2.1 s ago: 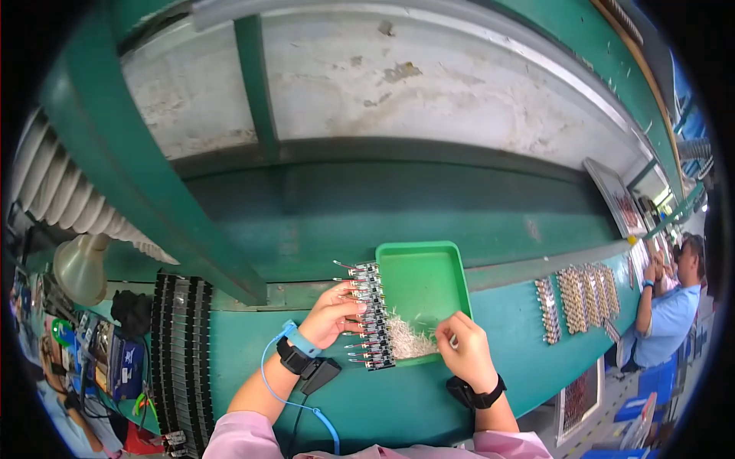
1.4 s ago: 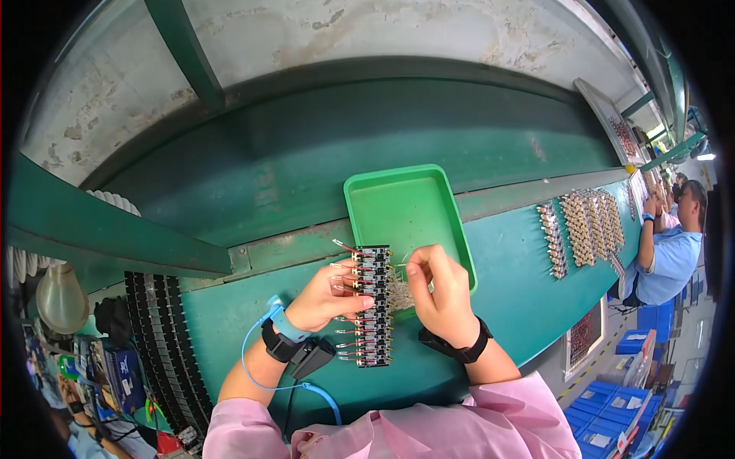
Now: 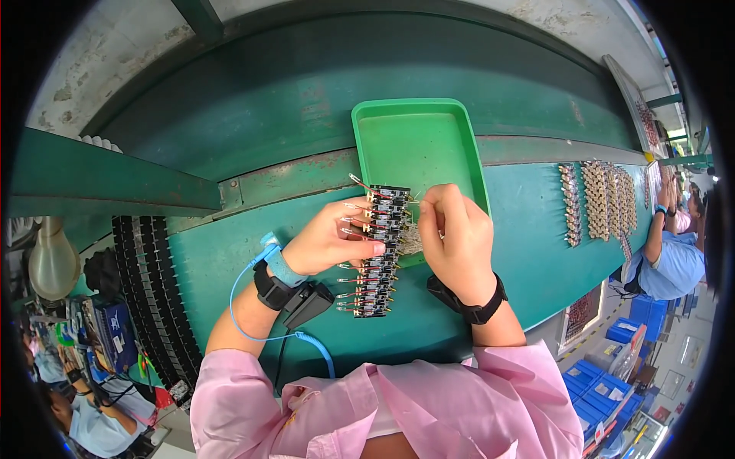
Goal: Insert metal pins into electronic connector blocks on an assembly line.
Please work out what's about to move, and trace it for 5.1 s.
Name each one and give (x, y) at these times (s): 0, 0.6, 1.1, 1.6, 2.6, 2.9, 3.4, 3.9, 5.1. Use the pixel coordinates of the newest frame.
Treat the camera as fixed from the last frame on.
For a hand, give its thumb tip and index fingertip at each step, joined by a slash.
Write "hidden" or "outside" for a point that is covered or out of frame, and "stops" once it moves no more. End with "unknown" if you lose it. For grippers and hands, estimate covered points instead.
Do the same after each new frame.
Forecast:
left hand: (382, 250)/(392, 212) (384, 251)/(393, 212) (387, 253)/(398, 214) (388, 254)/(397, 217) (390, 253)/(398, 217) (387, 253)/(397, 218) (388, 259)/(399, 230) (383, 243)/(393, 213) (386, 247)/(396, 214)
right hand: (428, 208)/(434, 204) (428, 205)/(433, 207) (423, 211)/(432, 208) (424, 206)/(431, 208) (430, 205)/(435, 210) (432, 202)/(436, 207) (436, 198)/(440, 202) (424, 216)/(429, 220) (423, 210)/(427, 215)

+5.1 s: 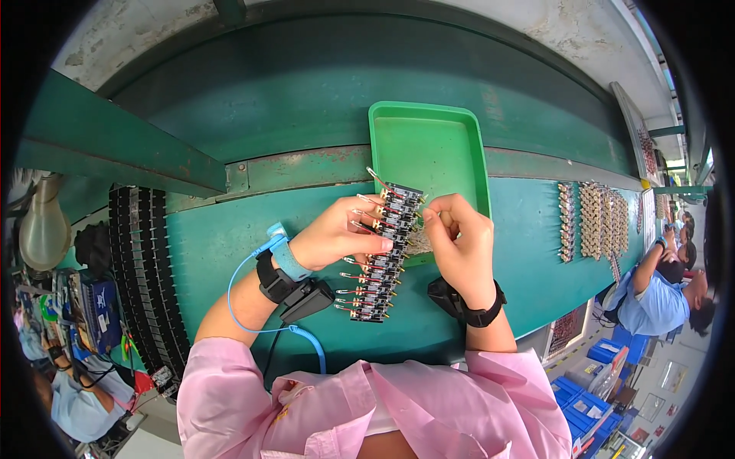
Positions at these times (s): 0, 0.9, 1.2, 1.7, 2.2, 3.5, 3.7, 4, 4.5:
black connector block strip with red wires: (387, 254) (375, 229) (378, 232) (387, 245) (388, 248) (390, 252) (390, 250) (389, 245) (389, 243)
pinch of thin metal pins: (421, 210) hidden hidden (416, 222) hidden (417, 217) (417, 216) (422, 221) (414, 226)
left hand: (391, 245)/(402, 214) (374, 210)/(381, 192) (380, 219)/(387, 198) (391, 238)/(402, 206) (394, 237)/(402, 206) (393, 240)/(405, 210) (392, 241)/(405, 211) (392, 231)/(400, 208) (390, 226)/(399, 203)
right hand: (429, 212)/(433, 217) (431, 239)/(429, 228) (433, 236)/(431, 229) (425, 225)/(423, 217) unknown

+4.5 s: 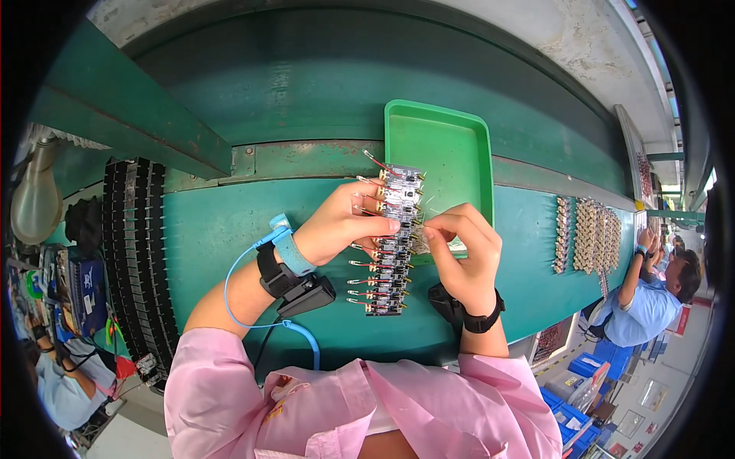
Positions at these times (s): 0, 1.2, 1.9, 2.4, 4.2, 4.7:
pinch of thin metal pins: (420, 226) (421, 226) (435, 213) hidden (415, 231) (416, 230)
left hand: (397, 224)/(406, 203) (399, 226)/(410, 200) (394, 222)/(404, 201) (390, 207)/(397, 189) (396, 216)/(403, 196) unknown
right hand: (432, 229)/(434, 226) (434, 228)/(433, 225) (442, 221)/(446, 215) (432, 238)/(430, 230) (424, 239)/(422, 227) unknown

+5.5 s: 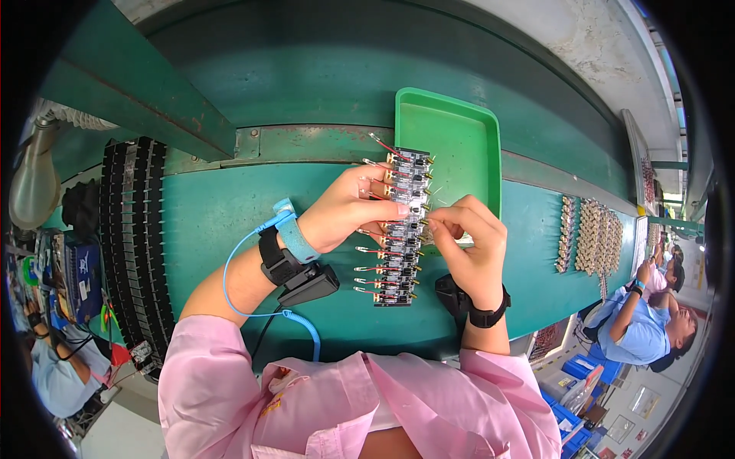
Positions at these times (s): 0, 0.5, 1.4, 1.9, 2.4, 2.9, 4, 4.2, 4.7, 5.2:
black connector block strip with red wires: (403, 227) (397, 216) (398, 219) (400, 220) (401, 220) (400, 220) (400, 223) (398, 213) stops
left hand: (406, 208)/(412, 188) (399, 195)/(403, 178) (402, 201)/(406, 178) (403, 195)/(408, 176) (401, 195)/(407, 176) (402, 195)/(406, 177) (402, 198)/(409, 178) (399, 193)/(404, 173) (398, 191)/(401, 174) (400, 187)/(399, 172)

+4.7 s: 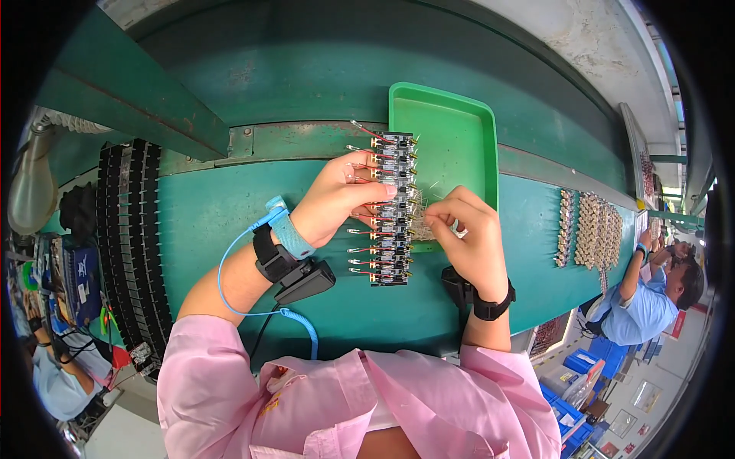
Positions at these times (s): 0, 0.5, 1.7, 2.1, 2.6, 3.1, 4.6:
pinch of thin metal pins: (421, 223) (423, 229) (416, 230) (416, 227) (443, 210) hidden (422, 233)
left hand: (393, 187)/(396, 169) (395, 183)/(394, 168) (394, 184)/(395, 167) (396, 184)/(399, 167) (392, 184)/(396, 168) (381, 170)/(387, 158) (378, 170)/(386, 160)

